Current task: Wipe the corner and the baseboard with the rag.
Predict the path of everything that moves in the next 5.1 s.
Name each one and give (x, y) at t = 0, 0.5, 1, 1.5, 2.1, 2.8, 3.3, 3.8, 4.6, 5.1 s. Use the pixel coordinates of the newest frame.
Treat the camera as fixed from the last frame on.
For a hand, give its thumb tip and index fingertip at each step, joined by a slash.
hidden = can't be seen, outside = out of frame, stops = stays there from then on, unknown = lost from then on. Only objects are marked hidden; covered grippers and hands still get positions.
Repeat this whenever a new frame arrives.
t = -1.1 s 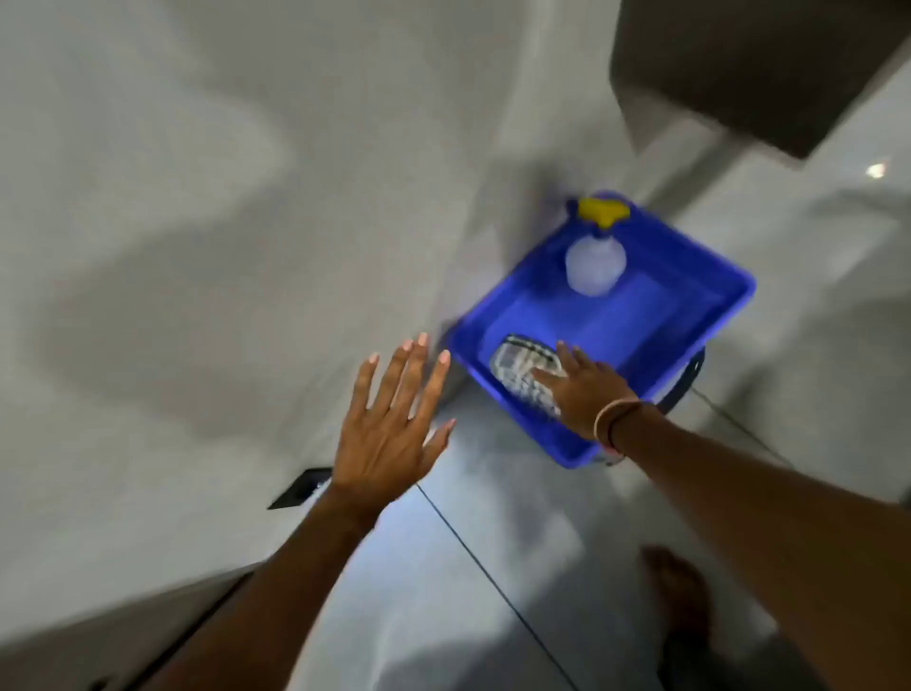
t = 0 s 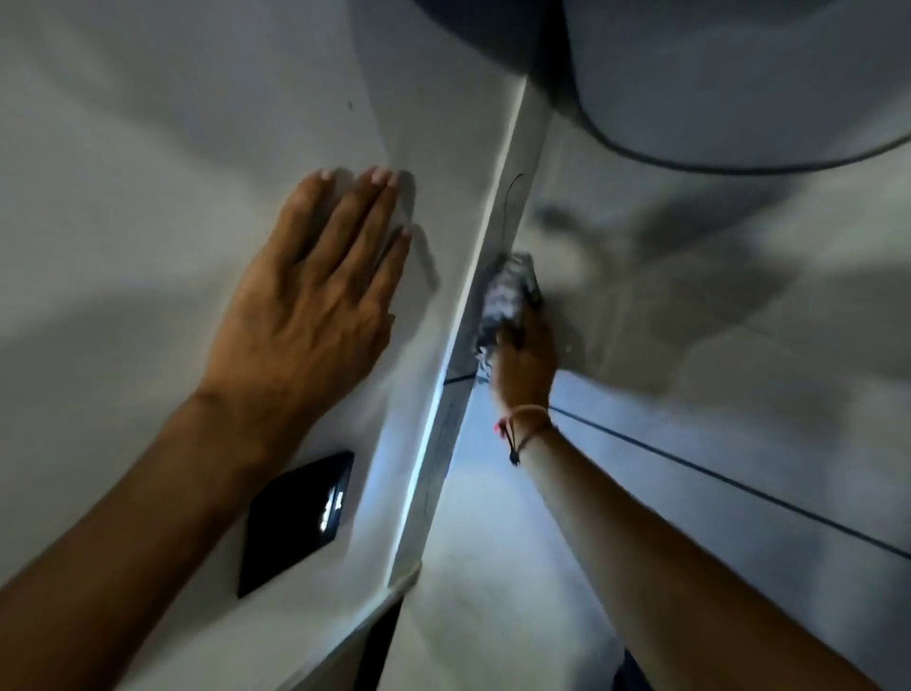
black and white checkered rag: (505, 306) (502, 255) (528, 158) (525, 175) (507, 232) (504, 252) (464, 385) (444, 458) (406, 590) (421, 533)
left hand: (382, 285)/(397, 200) (435, 269)/(458, 160) (427, 196)/(450, 45) (437, 196)/(457, 52) (448, 197)/(478, 49) (435, 270)/(445, 152) (371, 478)/(337, 391) (345, 545)/(294, 448) (335, 541)/(296, 461) (325, 532)/(296, 462)
right hand: (502, 320)/(515, 290) (453, 287)/(503, 249) (495, 190)/(535, 164) (483, 211)/(531, 168) (466, 267)/(514, 218) (461, 276)/(501, 231) (427, 390)/(474, 353) (409, 466)/(456, 414) (342, 632)/(397, 537) (349, 585)/(426, 486)

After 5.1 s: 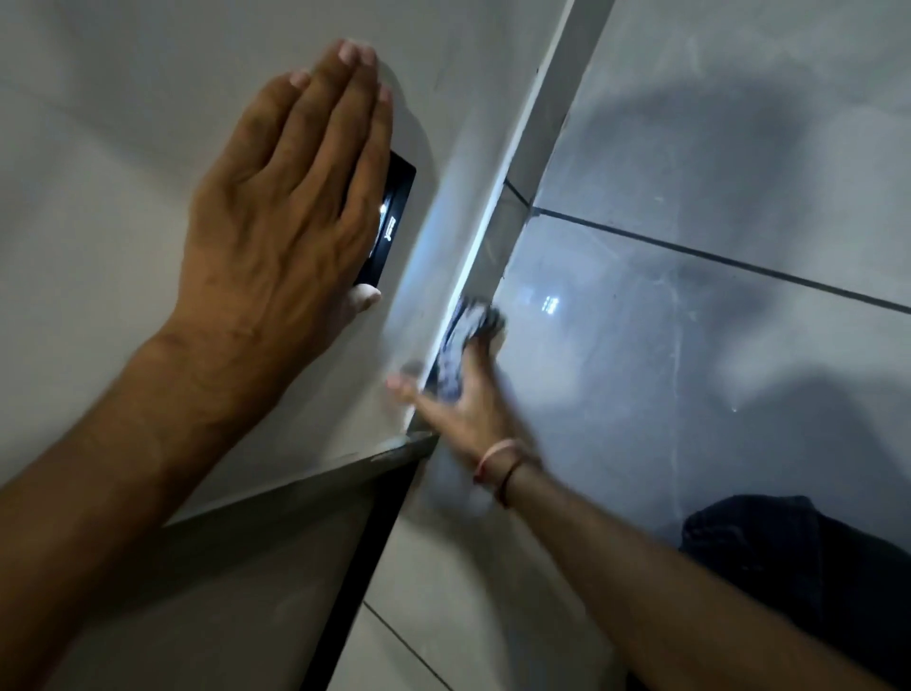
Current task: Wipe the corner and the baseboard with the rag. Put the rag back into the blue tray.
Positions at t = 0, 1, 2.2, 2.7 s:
black and white checkered rag: (463, 346) (461, 350) hidden outside
left hand: (370, 267)/(374, 61) (383, 220)/(374, 50) unknown
right hand: (378, 378)/(468, 310) (414, 356)/(463, 319) unknown

